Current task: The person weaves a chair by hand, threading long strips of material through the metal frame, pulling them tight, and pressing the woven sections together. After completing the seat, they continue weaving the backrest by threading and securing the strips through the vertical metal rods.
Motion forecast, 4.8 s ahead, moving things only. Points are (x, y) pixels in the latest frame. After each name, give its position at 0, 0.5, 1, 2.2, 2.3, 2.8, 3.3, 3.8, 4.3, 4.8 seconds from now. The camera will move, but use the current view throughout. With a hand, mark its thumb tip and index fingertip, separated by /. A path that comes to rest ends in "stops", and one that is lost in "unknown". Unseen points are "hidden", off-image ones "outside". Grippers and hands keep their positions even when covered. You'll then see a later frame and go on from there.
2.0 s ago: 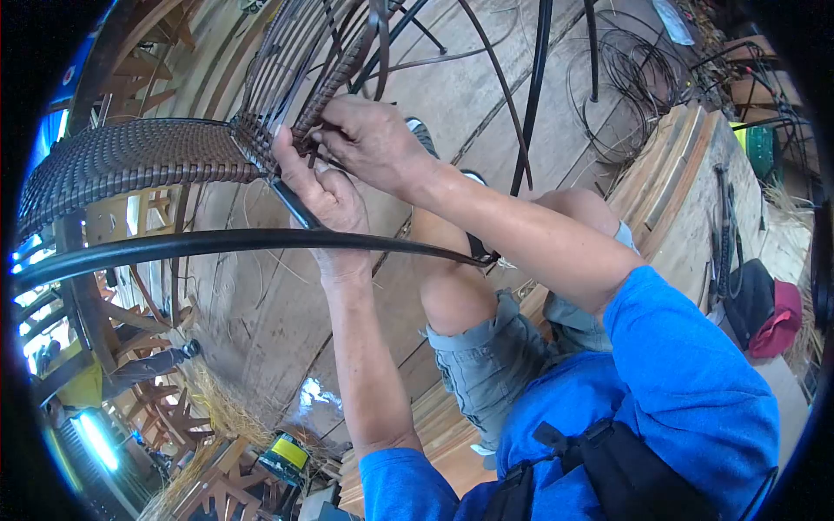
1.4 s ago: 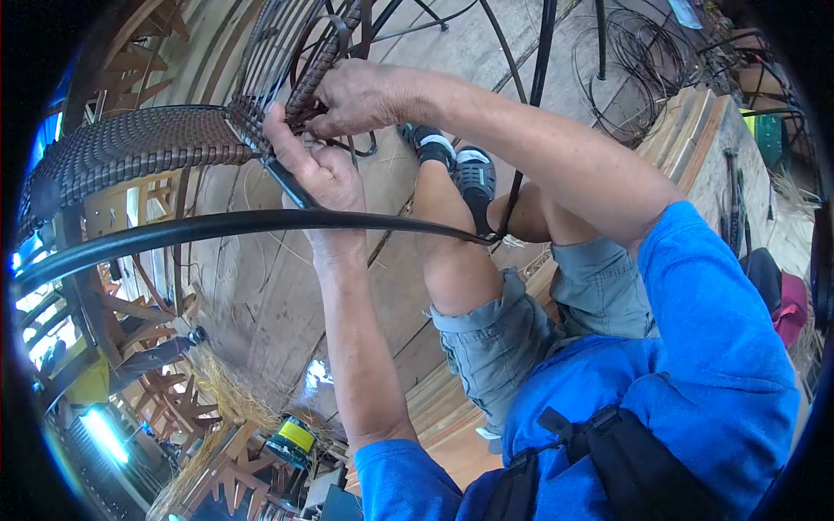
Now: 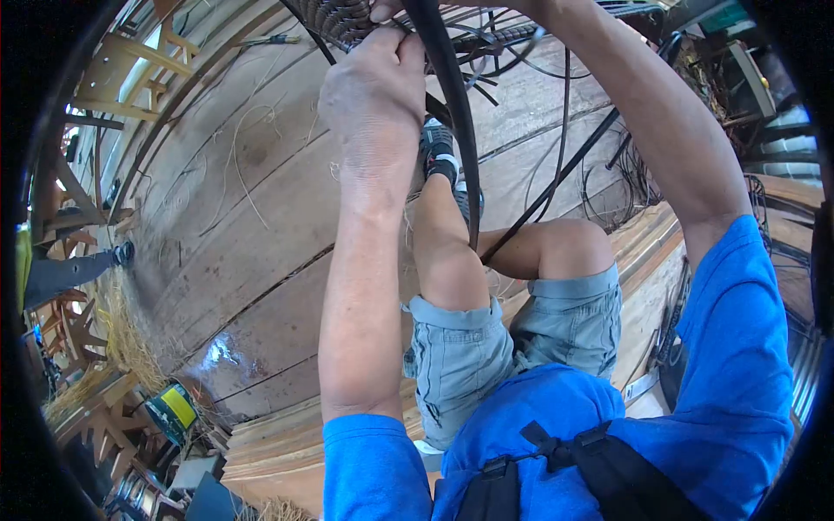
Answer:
metal-framed woven chair: (358, 26) (400, 18) (415, 39) (394, 40) stops
long brown weaving strip: (521, 55) (489, 90) (568, 280) (416, 100) (416, 101) (454, 106) (685, 434) (758, 452) (310, 393) (304, 288)
left hand: (421, 39)/(408, 46) (423, 45)/(414, 49) (414, 47)/(397, 48) (253, 51)/(288, 64) (242, 59)/(278, 70) (159, 238)/(180, 214) (206, 236)/(221, 214) (135, 312)/(158, 321) outside outside
right hand: (374, 11)/(371, 8) (511, 111)/(523, 139) (649, 423)/(627, 434) (487, 150)/(476, 157) (479, 147)/(475, 143) (634, 179)/(613, 189) (725, 505)/(722, 498) unknown

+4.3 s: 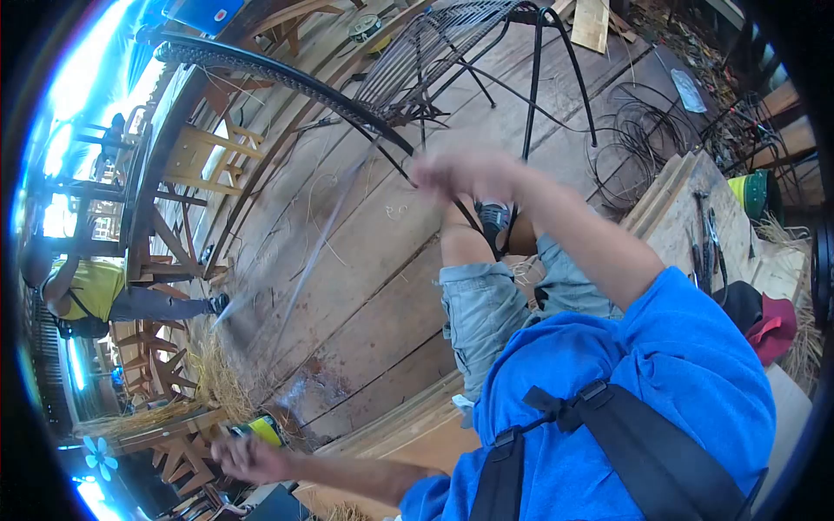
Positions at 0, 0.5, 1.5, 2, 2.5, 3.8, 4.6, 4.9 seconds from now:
long brown weaving strip: (326, 232) (352, 253) (337, 207) (348, 258) (322, 225) (322, 227) (343, 221) (357, 230)
left hand: (227, 470)/(224, 465) (311, 514)/(307, 505) (273, 408)/(271, 408) (302, 429)/(298, 436) (259, 409)/(259, 412) (268, 442)/(267, 446) (301, 357)/(295, 361) (356, 281)/(354, 302)
right hand: (435, 160)/(430, 169) (348, 175)/(352, 191) (327, 300)/(328, 306) (352, 176)/(351, 185) (324, 254)/(320, 257) (327, 214)/(329, 217) (349, 278)/(350, 282) (381, 387)/(379, 382)

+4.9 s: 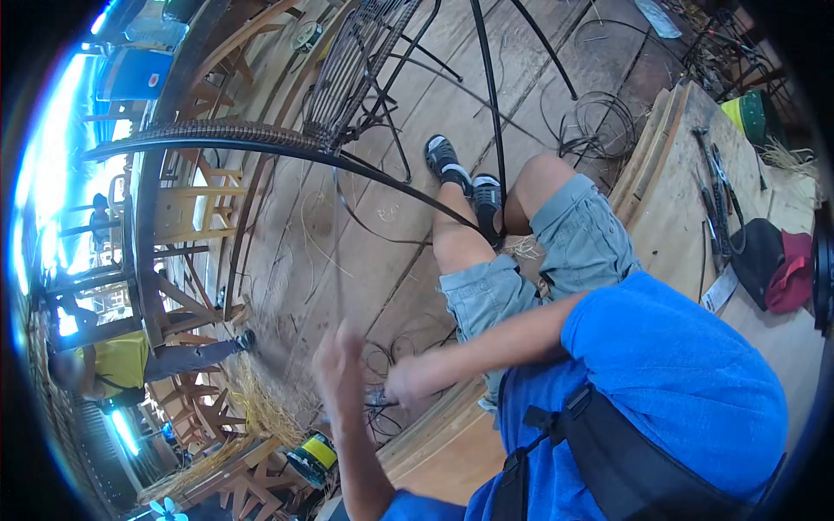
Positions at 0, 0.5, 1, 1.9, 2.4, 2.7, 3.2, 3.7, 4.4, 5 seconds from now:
long brown weaving strip: (339, 267) (343, 274) (360, 241) (342, 284) (364, 295) (376, 301) (376, 276) (354, 289) (372, 271) (365, 265)
left hand: (344, 331)/(350, 347) (332, 327)/(344, 332) (373, 277)/(387, 292) (347, 342)/(355, 360) unknown
right hand: (404, 408)/(401, 403) (382, 385)/(382, 384) (474, 195)/(467, 191) (642, 3)/outside unknown

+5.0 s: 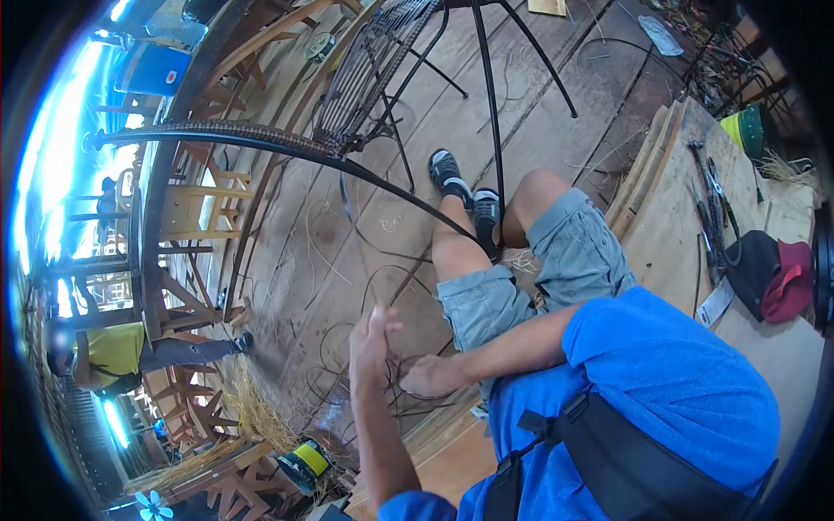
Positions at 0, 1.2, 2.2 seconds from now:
long brown weaving strip: (365, 267) (357, 303) (362, 211)
left hand: (368, 321)/(383, 335) (359, 421)/(350, 418) (287, 153)/(297, 148)
right hand: (411, 385)/(406, 378) (419, 298)/(411, 285) (343, 143)/(338, 140)

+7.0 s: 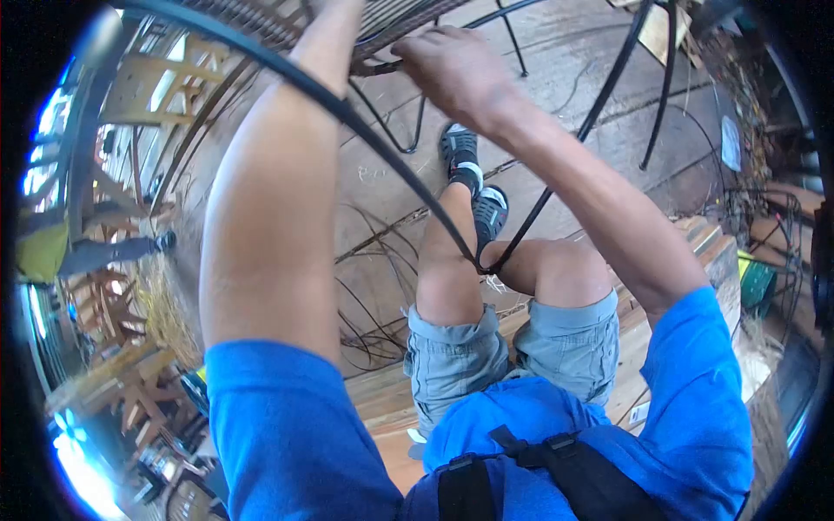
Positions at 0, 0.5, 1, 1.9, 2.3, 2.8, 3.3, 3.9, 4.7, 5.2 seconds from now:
metal-framed woven chair: (365, 39) (391, 25) (369, 56) (361, 71) (339, 83) (532, 139) (534, 199) (548, 237) stops
long brown weaving strip: (378, 241) (340, 246) (296, 403) (296, 403) (296, 403) (296, 403) (296, 403) (634, 243) (312, 256) (396, 98)
left hand: outside outside (312, 244)/(315, 242) unknown
right hand: (408, 59)/(396, 42) outside unknown

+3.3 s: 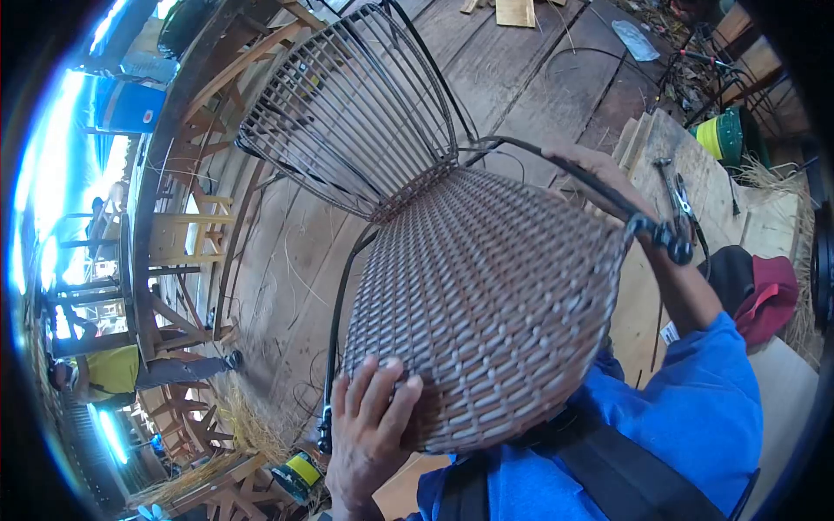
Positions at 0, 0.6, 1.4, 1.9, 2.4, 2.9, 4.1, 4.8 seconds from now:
metal-framed woven chair: (420, 202) (419, 219) stops
long brown weaving strip: (511, 159) (517, 181) (288, 360) (262, 243) (296, 159) (340, 126) (304, 121) (300, 248)
left hand: (410, 421)/(417, 382) (422, 436)/(430, 404) (372, 449)/(363, 350) (210, 388)/(213, 384) (229, 215)/(232, 251) (259, 182)/(253, 215) (157, 297)/(165, 317) (86, 273)/(95, 261)
right hand: (563, 166)/(546, 147) (480, 170)/(488, 165) (254, 352)/(308, 349) (668, 38)/(673, 43) (389, 65)/(418, 73) outside/(434, 8) outside unknown

